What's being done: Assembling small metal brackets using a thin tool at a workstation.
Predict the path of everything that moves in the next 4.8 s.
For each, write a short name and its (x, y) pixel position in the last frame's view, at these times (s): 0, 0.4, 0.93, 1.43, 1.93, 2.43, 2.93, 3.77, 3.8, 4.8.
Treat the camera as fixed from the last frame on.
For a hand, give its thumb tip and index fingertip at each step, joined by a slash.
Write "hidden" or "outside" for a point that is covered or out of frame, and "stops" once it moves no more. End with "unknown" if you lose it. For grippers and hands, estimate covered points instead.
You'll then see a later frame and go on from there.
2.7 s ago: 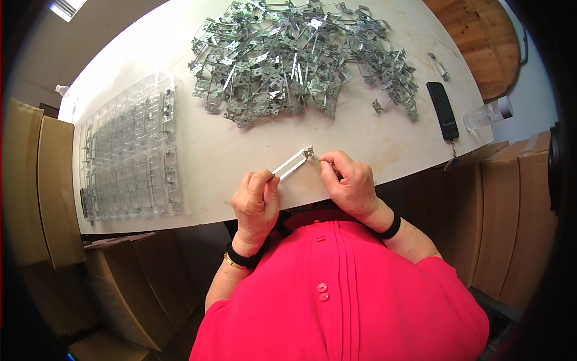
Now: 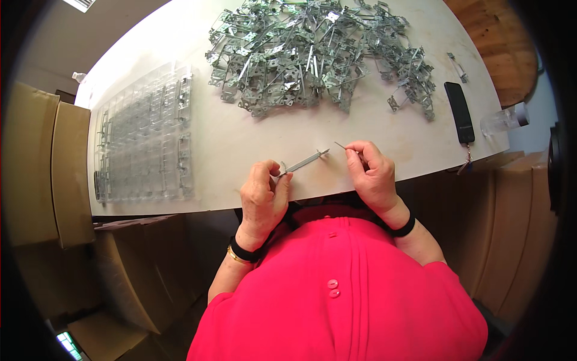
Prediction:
rectangular metal bracket: (303, 163) (301, 161) (287, 153) (292, 150) (264, 138) (142, 114) (88, 133) (109, 118) (110, 118) (105, 129)
thin metal pick tool: (343, 147) (341, 146) (342, 147) (348, 142) (349, 137) (347, 130) (344, 121) (355, 133) (355, 133) (348, 129)
left hand: (286, 174)/(278, 169) (281, 175)/(277, 173) (279, 176)/(275, 172) (281, 161)/(277, 155) (256, 146)/(254, 145) (144, 112)/(146, 112) (90, 133)/(91, 136) (110, 126)/(110, 126) (110, 127)/(110, 127) (120, 104)/(114, 104)
right hand: (348, 153)/(350, 150) (348, 152)/(349, 150) (350, 152)/(351, 150) (356, 147)/(355, 147) (358, 140)/(356, 142) (356, 130)/(355, 134) (351, 122)/(351, 126) (363, 134)/(363, 138) (363, 134)/(363, 138) (356, 130)/(356, 134)

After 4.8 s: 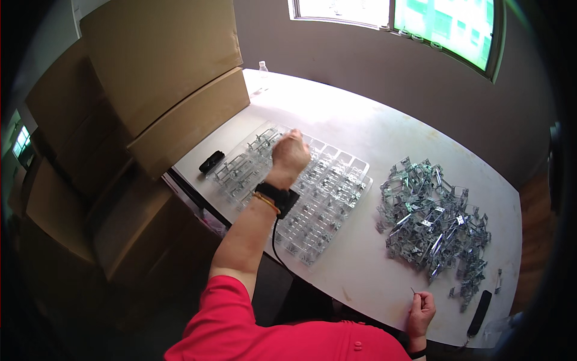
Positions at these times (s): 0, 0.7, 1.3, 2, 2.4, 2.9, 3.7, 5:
thin metal pick tool: (414, 292) (432, 308) (422, 309) (418, 308) (418, 307) (417, 308) (417, 307) (428, 304)
left hand: (303, 146)/(297, 139) (386, 279)/(384, 276) (380, 289)/(381, 286) (386, 285)/(384, 282) (410, 261)/(423, 239) (405, 263)/(412, 238) (393, 276)/(405, 268) (386, 276)/(389, 262)
right hand: (418, 295)/(416, 297) (435, 311)/(432, 313) (425, 313)/(424, 315) (419, 312)/(421, 312) (417, 312)/(420, 313) (417, 313)/(421, 312) (418, 313)/(421, 312) (428, 306)/(429, 305)

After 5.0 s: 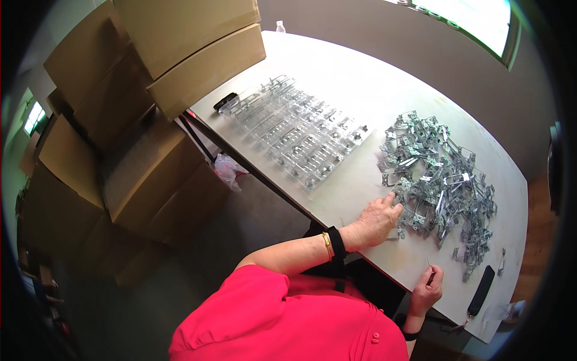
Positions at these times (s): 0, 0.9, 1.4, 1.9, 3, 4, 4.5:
thin metal pick tool: (430, 266) (437, 261) (440, 261) (439, 261) hidden (445, 270) (454, 277)
left hand: (389, 226)/(393, 210) (374, 214)/(375, 203) (309, 176)/(313, 164) (306, 182)/(311, 173) (305, 181)/(311, 177) (306, 190)/(314, 177) (319, 195)/(318, 177)
right hand: (430, 269)/(431, 267) (438, 265)/(439, 264) stops

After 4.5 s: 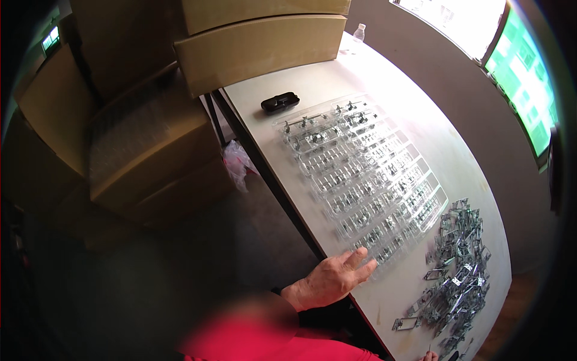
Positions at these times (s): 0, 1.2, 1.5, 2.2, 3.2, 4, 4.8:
thin metal pick tool: (430, 348) hidden hidden hidden hidden hidden (447, 334)
left hand: (363, 276)/(372, 261) (377, 261)/(382, 252) (379, 261)/(384, 252) (380, 259)/(384, 251) (377, 262)/(383, 249) (373, 260)/(376, 253) (327, 198)/(332, 176)
right hand: (434, 351)/(430, 355) (453, 335)/(452, 335) (455, 334)/(454, 333) (455, 334)/(454, 332) (453, 335)/(451, 335) (452, 335)/(451, 335) (448, 337)/(448, 337)

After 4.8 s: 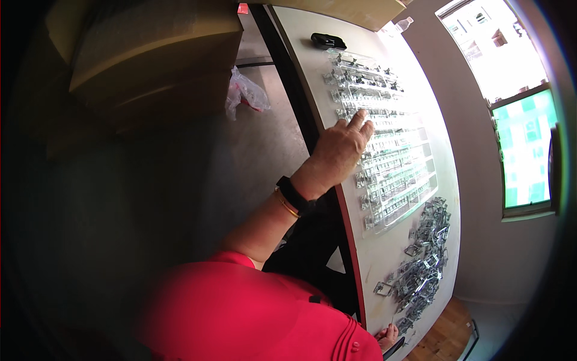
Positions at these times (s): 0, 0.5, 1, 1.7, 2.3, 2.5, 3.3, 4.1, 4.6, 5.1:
thin metal pick tool: (393, 320) (391, 323) (391, 322) (389, 323) (384, 324) (380, 324) (374, 323) stops
rectangular metal bracket: (383, 290) (383, 290) (383, 290) (383, 290) (383, 290) (383, 290) (383, 290) (383, 289) (373, 288) (365, 283)
left hand: (355, 141)/(368, 123) (351, 127)/(359, 116) (350, 127)/(364, 114) (347, 127)/(363, 112) (336, 130)/(359, 113) (335, 137)/(353, 107) (323, 149)/(333, 118) (369, 287)/(384, 279) (359, 282)/(373, 279) (360, 307)/(374, 298)
right hand: (394, 324)/(393, 325) (391, 325)/(391, 326) (390, 327)/(390, 325) (388, 327)/(389, 324) (384, 328)/(382, 329) (382, 328)/(380, 329) (375, 328)/(373, 328) stops

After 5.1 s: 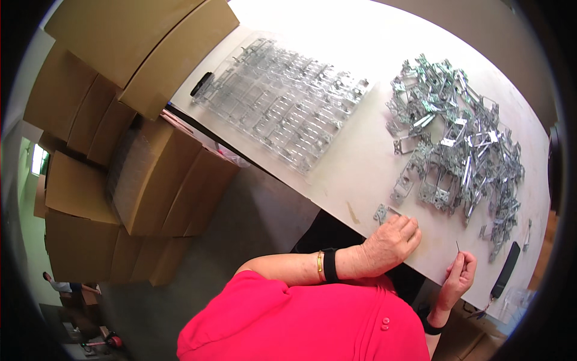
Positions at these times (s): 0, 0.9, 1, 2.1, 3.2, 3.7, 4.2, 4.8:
thin metal pick tool: (458, 247) (460, 243) (460, 242) (445, 245) (426, 234) (426, 225) stops
rectangular metal bracket: (393, 218) (420, 223) (420, 222) (402, 214) (405, 220) stops
left hand: (405, 249)/(415, 229) (407, 258)/(413, 249) (408, 258)/(415, 247) (391, 225)/(400, 214) (385, 219)/(385, 214) stops
right hand: (461, 256)/(458, 255) (464, 251)/(462, 249) (464, 251)/(462, 249) (450, 253)/(450, 251) (429, 246)/(434, 239) (424, 235)/(431, 226) (424, 238)/(431, 227) (424, 239)/(431, 227)

